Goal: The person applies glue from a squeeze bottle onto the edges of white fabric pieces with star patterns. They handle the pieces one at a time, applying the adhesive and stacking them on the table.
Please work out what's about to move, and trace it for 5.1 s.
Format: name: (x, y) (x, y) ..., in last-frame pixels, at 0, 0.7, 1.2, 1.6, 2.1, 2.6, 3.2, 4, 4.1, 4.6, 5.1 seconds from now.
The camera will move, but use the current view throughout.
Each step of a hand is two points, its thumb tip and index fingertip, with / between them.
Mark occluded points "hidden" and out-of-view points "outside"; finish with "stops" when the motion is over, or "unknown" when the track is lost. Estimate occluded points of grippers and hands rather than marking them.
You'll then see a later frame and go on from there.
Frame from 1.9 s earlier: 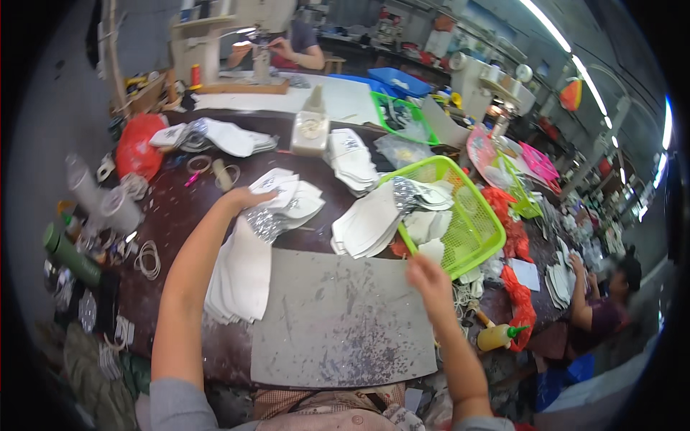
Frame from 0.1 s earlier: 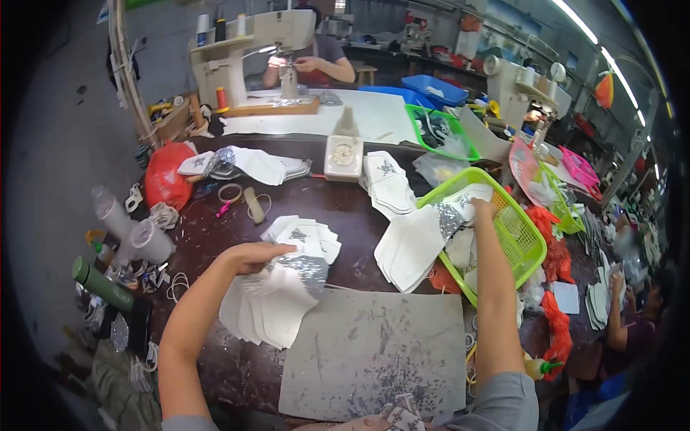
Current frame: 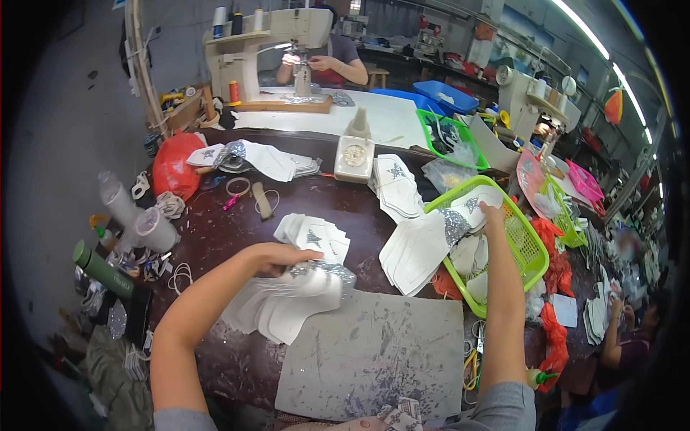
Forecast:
stack of white fabric pieces with silver glitter band: (296, 278) (257, 196) (342, 321) (307, 259) (337, 312) (381, 318) (335, 338) (372, 259) (426, 181) (459, 168) (462, 165)
stack of white fabric pieces with silver glitter band: (437, 235) (600, 320) (361, 296) (240, 426) (278, 345) (404, 379) (333, 388) (386, 245) (435, 162) (464, 154) (467, 154)
left hand: (329, 253)/(320, 267) (207, 190)/(229, 174) (254, 304)/(323, 265) (238, 327)/(265, 276) (262, 371)/(294, 313) (372, 390)/(356, 314) (326, 358)/(315, 293) (381, 166)/(394, 169) (429, 83)/(440, 92) (438, 142)/(425, 128) (509, 261)/(516, 175)

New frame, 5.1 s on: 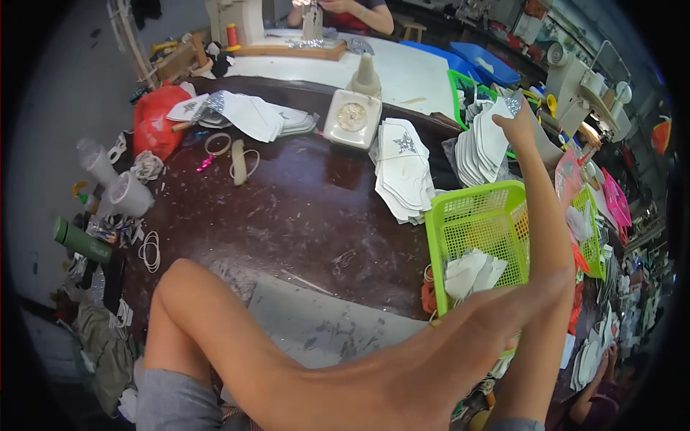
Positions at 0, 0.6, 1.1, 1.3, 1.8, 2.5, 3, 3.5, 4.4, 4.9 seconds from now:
stack of white fabric pieces with silver stars: (403, 169) (403, 169) (415, 165) (409, 164) (426, 152) (287, 374) outside outside outside (372, 295)
stack of plain white fabric pieces: hidden hidden hidden hidden hidden hidden hidden outside (277, 405) (202, 390)
left hand: (482, 408)/(579, 297) (364, 291)/(355, 226) (424, 170)/(386, 161) (408, 160)/(369, 174) (427, 156)/(398, 135) (279, 373)/(261, 330) (257, 430)/outside (272, 419)/(281, 378) (269, 378)/(264, 318) (197, 370)/(209, 322)
right hand: (495, 115)/(523, 98) (337, 351)/(346, 325) (341, 334)/(348, 323) (337, 335)/(343, 324) (336, 333)/(343, 322) (267, 378)/(278, 377) (527, 353)/(528, 354) outside/(345, 406) outside/(314, 428) (379, 295)/(379, 279)

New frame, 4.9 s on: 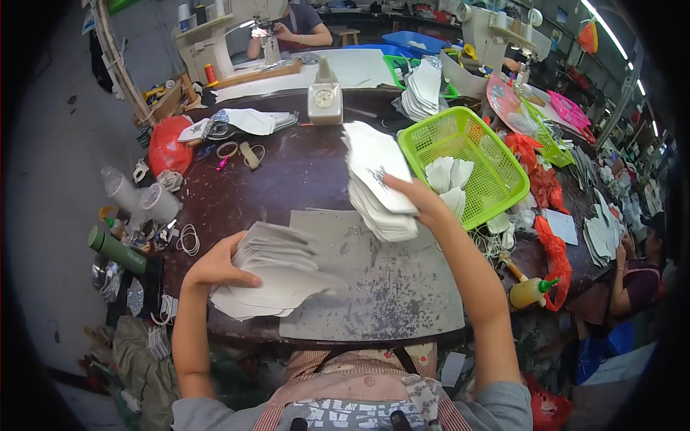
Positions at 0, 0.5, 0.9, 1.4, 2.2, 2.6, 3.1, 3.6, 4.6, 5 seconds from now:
stack of white fabric pieces with silver stars: (379, 181) (373, 166) (383, 169) (383, 169) (383, 169) (383, 169) (368, 167) (386, 166) (310, 259) (301, 242)
stack of plain white fabric pieces: (272, 274) (310, 205) (309, 195) stops
left hand: (260, 283)/(265, 240) (300, 211)/(302, 184) (349, 244)/(355, 218) (364, 420)/(424, 408) (361, 389)/(423, 378) (379, 366)/(438, 351) (377, 167)/(343, 180) (398, 167)/(359, 162) (337, 265)/(327, 235) (328, 242)/(317, 218)
right hand: (384, 177)/(381, 180) (385, 161)/(400, 136) (398, 279)/(397, 278) (356, 335)/(353, 327) (393, 336)/(389, 326) (394, 308)/(387, 305) (410, 298)/(409, 296) (416, 294)/(415, 293) (537, 300)/(530, 284) unknown

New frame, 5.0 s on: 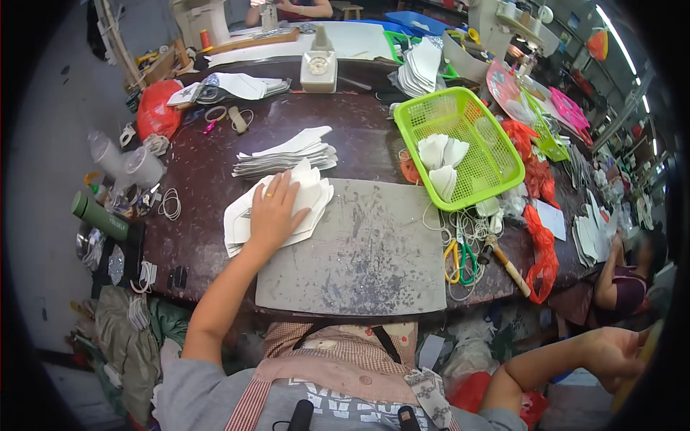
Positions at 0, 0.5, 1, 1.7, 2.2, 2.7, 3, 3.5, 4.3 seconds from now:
stack of plain white fabric pieces: (286, 154) (286, 154) (309, 110) (359, 147) stops
yellow glue squeeze bottle with green nozzle: hidden (450, 268) (438, 266) (505, 299) (439, 264) (436, 259) (441, 259) (440, 269) (389, 236)
white fabric piece with silver star: hidden (274, 207) (274, 207) (275, 205) (268, 211) (275, 215) (259, 221) (305, 294) (303, 290)
left hand: (306, 210)/(295, 184) (247, 174)/(271, 141) (284, 145)/(295, 109) (309, 204)/(295, 181) (298, 215)/(291, 195) (286, 198)/(285, 181) (282, 223)/(274, 200) (317, 286)/(327, 270) (321, 294)/(333, 276)

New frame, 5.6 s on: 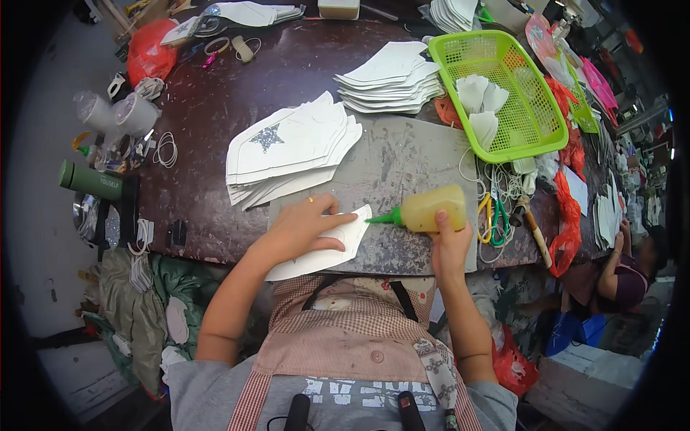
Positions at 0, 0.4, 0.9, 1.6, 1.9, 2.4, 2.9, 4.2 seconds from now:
yellow glue squeeze bottle with green nozzle: (430, 210) (412, 235) (465, 200) (461, 200) (457, 215) (421, 186) (410, 221) (462, 204)
white fabric piece with silver star: (322, 244) (323, 244) (245, 76) (251, 86) (251, 86) (251, 86) (251, 86) hidden
white fabric piece with silver star: (284, 138) (284, 138) (284, 138) (283, 136) (312, 239) (310, 241) (310, 241) (252, 93)
left hand: (341, 250)/(353, 219) (341, 249)/(350, 211) (248, 64)/(244, 51) (325, 132)/(317, 119) (334, 226)/(338, 200) (333, 239)/(340, 219) (335, 238)/(340, 219) (246, 66)/(244, 57)
right hand: (438, 211)/(439, 200) (428, 232)/(427, 218) (488, 206)/(474, 187) (483, 206)/(470, 187) (479, 219)/(468, 199) (431, 182)/(429, 174) (423, 215)/(426, 206) (486, 209)/(474, 190)

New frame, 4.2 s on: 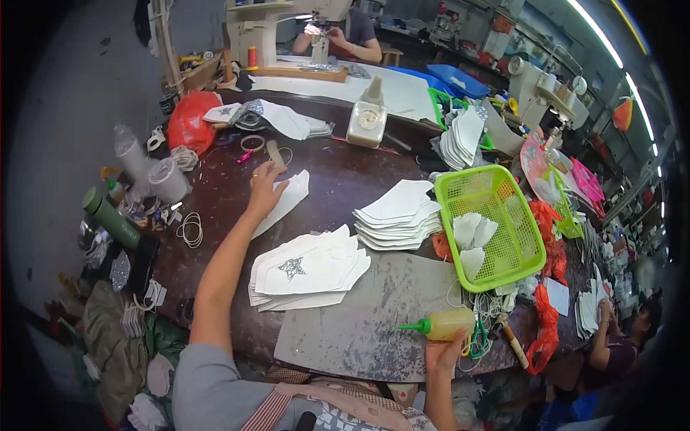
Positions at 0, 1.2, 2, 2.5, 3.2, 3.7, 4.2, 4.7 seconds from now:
yellow glue squeeze bottle with green nozzle: (447, 324) (421, 317) (408, 343) (437, 338) (445, 329) (447, 330) (420, 315) (416, 322)
white fabric piece with silver star: (306, 265) (319, 345) (320, 343) (320, 319) (274, 210) stops
white fabric piece with silver star: hidden (320, 263) (320, 263) (320, 263) (321, 266) (331, 287) (318, 341) (320, 342)
left hand: (282, 178)/(281, 168) (340, 348)/(349, 334) (342, 347)/(350, 333) (324, 313)/(322, 291) (344, 262)/(346, 252) (349, 293)/(362, 280) (340, 343)/(352, 327) (343, 343)/(350, 330)
right hand: (467, 329)/(459, 312) (431, 314)/(430, 309) (416, 343)/(419, 336) (456, 340)/(446, 324) (463, 336)/(454, 319) (467, 335)/(454, 317) (432, 314)/(429, 307) (423, 321)/(424, 315)

